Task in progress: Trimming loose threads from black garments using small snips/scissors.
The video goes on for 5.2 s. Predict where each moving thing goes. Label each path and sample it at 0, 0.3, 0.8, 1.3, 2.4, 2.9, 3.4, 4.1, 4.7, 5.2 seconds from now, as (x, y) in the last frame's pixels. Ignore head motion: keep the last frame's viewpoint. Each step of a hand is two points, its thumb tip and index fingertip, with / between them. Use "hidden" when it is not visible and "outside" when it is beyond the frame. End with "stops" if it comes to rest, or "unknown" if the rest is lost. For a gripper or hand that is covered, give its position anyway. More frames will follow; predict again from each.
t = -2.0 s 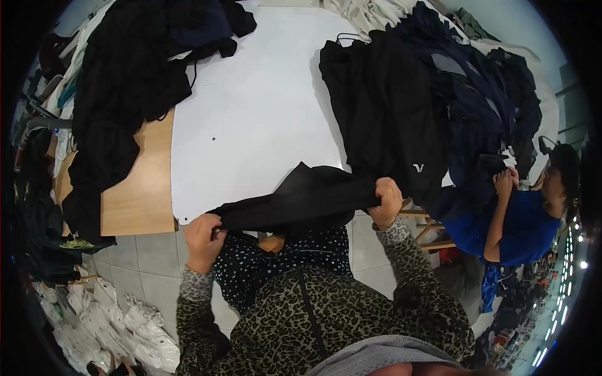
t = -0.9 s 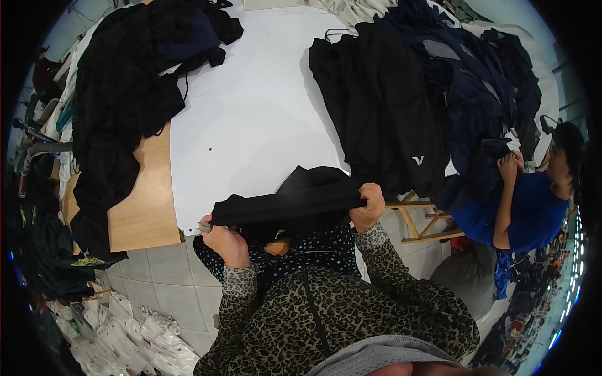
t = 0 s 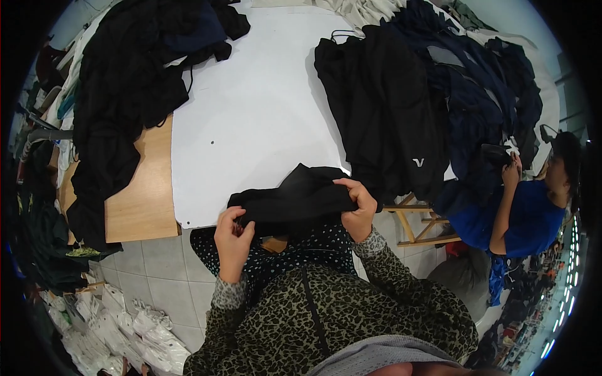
black garment: (295, 200) (289, 195) (299, 202) (295, 203) (299, 197) (300, 193) (305, 191) stops
small red-handled thread snips: (238, 228) (301, 231) (287, 241) (289, 243) hidden (312, 238) (302, 218) (309, 224) (312, 224) (292, 207)
left hand: (251, 222)/(243, 212) (308, 226)/(298, 209) (286, 227)/(289, 219) (285, 228)/(289, 220) (303, 231)/(305, 221) (300, 228)/(307, 222) (302, 222)/(303, 215) (304, 219)/(304, 215) (306, 219)/(307, 214) (303, 209)/(302, 206)
right hand: (340, 196)/(352, 199) (325, 205)/(338, 208) (326, 214)/(337, 210) (311, 237)/(312, 201) (321, 228)/(319, 219) (318, 235)/(316, 223) (316, 230)/(314, 218) (317, 226)/(313, 214) stops

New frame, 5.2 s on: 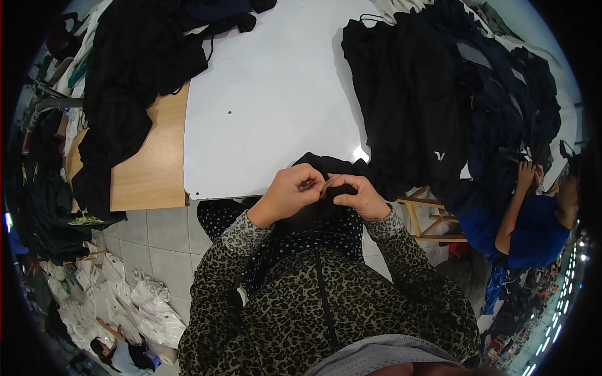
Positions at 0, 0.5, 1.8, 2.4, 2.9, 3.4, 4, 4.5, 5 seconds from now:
black garment: (327, 169) (315, 170) (319, 194) (320, 172) (320, 172) (320, 172) (325, 198) (325, 175) (325, 174)
small red-handled thread snips: (309, 185) (306, 195) (296, 181) (317, 193) (317, 193) (318, 193) (313, 189) (318, 191) (318, 192)
left hand: (319, 188)/(319, 185) (319, 196)/(318, 191) (310, 186)/(309, 176) (318, 204)/(313, 184) (317, 205)/(311, 184) (318, 204)/(313, 184) (317, 202)/(310, 180) (320, 202)/(316, 183) (321, 203)/(315, 185)
right hand: (332, 203)/(329, 194) (329, 196)/(332, 186) (329, 191)/(329, 182) (330, 195)/(330, 185) (330, 195)/(330, 184) (330, 197)/(329, 187) (337, 190)/(332, 185) (334, 192)/(330, 186) (332, 196)/(329, 187)

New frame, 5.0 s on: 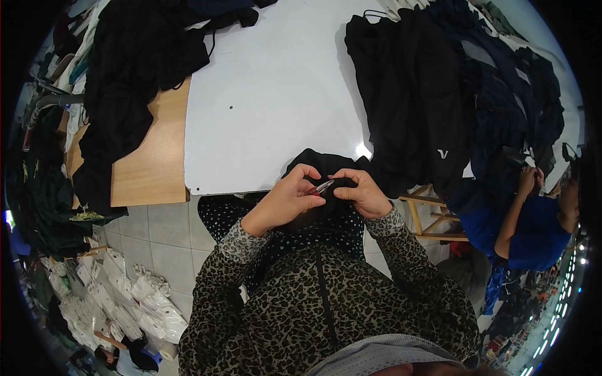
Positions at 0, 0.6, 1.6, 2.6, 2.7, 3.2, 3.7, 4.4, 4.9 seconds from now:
black garment: (326, 170) (325, 172) (327, 170) (334, 176) (334, 176) (326, 196) (330, 184) (328, 197) (325, 195)
small red-handled thread snips: (320, 189) (316, 190) (316, 192) (313, 175) (315, 175) (320, 181) (316, 182) (312, 179) (308, 173)
left hand: (322, 200)/(316, 181) (319, 201)/(314, 179) (316, 206)/(316, 181) (333, 190)/(329, 171) (331, 188)/(326, 170) (325, 191)/(319, 173) (335, 199)/(328, 172) (328, 193)/(326, 184) (320, 185)/(312, 160)
right hand: (334, 193)/(331, 183) (330, 202)/(327, 189) (328, 205)/(327, 194) (337, 178)/(333, 171) (338, 177)/(335, 170) (328, 184)/(336, 173) (335, 185)/(334, 171) (332, 186)/(334, 181) (329, 190)/(335, 182)

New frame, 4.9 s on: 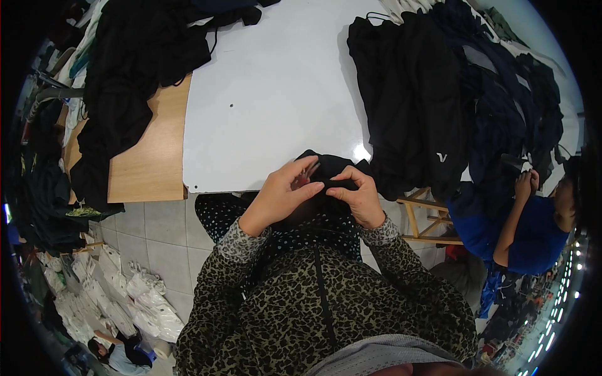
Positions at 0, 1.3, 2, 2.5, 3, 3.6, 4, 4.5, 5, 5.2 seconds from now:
black garment: (325, 196) (330, 187) (305, 196) (324, 197) (325, 184) (341, 188) (342, 197) (337, 197) (310, 194) (310, 197)
small red-handled thread snips: (308, 173) (316, 192) (250, 182) (260, 198) (268, 213) (287, 185) (298, 168) (286, 192) (274, 167) (273, 166)
left hand: (319, 185)/(312, 160) (327, 202)/(318, 167) (266, 190)/(271, 176) (294, 231)/(304, 201) (266, 205)/(264, 199) (325, 218)/(323, 194) (319, 176)/(317, 179) (303, 192)/(298, 192) (288, 166)/(288, 173) (289, 170)/(286, 171)
right hand: (328, 191)/(334, 183) (335, 170)/(333, 165) (339, 176)/(337, 182) (359, 189)/(353, 175) (377, 174)/(383, 171) (363, 175)/(378, 172) (376, 167)/(379, 165) (382, 197)/(380, 193) (339, 185)/(351, 164) (338, 187)/(335, 167)

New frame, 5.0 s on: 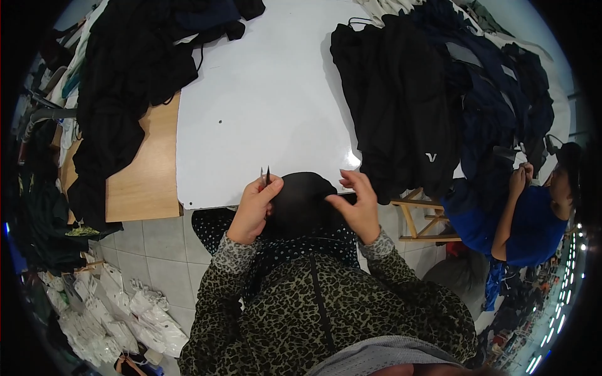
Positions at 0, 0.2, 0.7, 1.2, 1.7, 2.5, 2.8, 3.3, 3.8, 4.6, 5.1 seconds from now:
black garment: (303, 204) (303, 207) (312, 209) (312, 209) (305, 210) (305, 211) (301, 209) (299, 213) (307, 206) (325, 207) (318, 208)
small red-handled thread snips: (265, 180) (265, 179) (264, 195) (270, 198) (274, 189) (283, 174) (276, 172) (291, 175) (285, 166) (314, 198) (303, 188)
left hand: (279, 178)/(280, 184) (280, 182)/(278, 184) (273, 212)/(279, 201) (274, 215)/(288, 205) (286, 209)/(296, 199) (299, 186)/(298, 183) (297, 181)/(293, 179) (303, 183)/(299, 176) (301, 169)/(302, 177) (314, 198)/(315, 189) (307, 196)/(302, 178)
right hand: (331, 194)/(342, 172) (331, 195)/(326, 176) (348, 190)/(344, 177) (346, 182)/(341, 174) (325, 201)/(317, 172) (311, 182)/(302, 181) (312, 181)/(301, 176) (313, 189)/(306, 181) (321, 179)/(315, 168) (324, 172)/(321, 172) (326, 176)/(325, 175)

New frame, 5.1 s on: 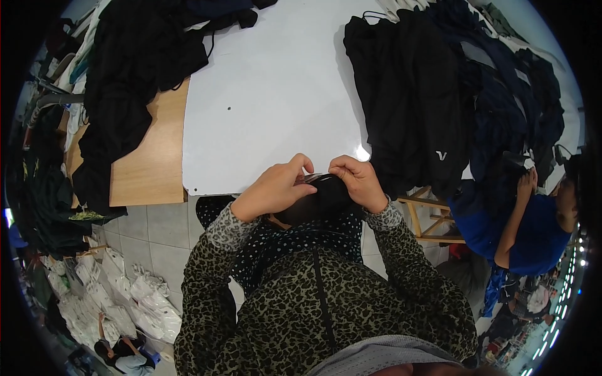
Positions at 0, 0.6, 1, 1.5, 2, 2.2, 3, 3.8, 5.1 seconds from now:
black garment: (323, 200) (323, 202) (320, 200) (293, 193) (303, 194) (314, 196) (319, 202) (310, 205) (276, 191)
small red-handled thread snips: (309, 179) (317, 178) (302, 169) (266, 163) (252, 169) (265, 178) (278, 191) (279, 185) (202, 157)
left hand: (312, 187)/(308, 169) (319, 190)/(313, 171) (316, 185)/(310, 164) (283, 174)/(284, 164) (269, 171)/(269, 163) (279, 182)/(279, 174) (302, 198)/(299, 174) (298, 191)/(286, 173) (229, 154)/(217, 145)
right hand: (332, 168)/(331, 167) (330, 169)/(328, 169) (333, 165)/(331, 165) (306, 216)/(308, 189) (333, 183)/(325, 175) (348, 186)/(339, 178) (338, 208)/(330, 195) (328, 212)/(317, 199) (326, 198)/(310, 186)

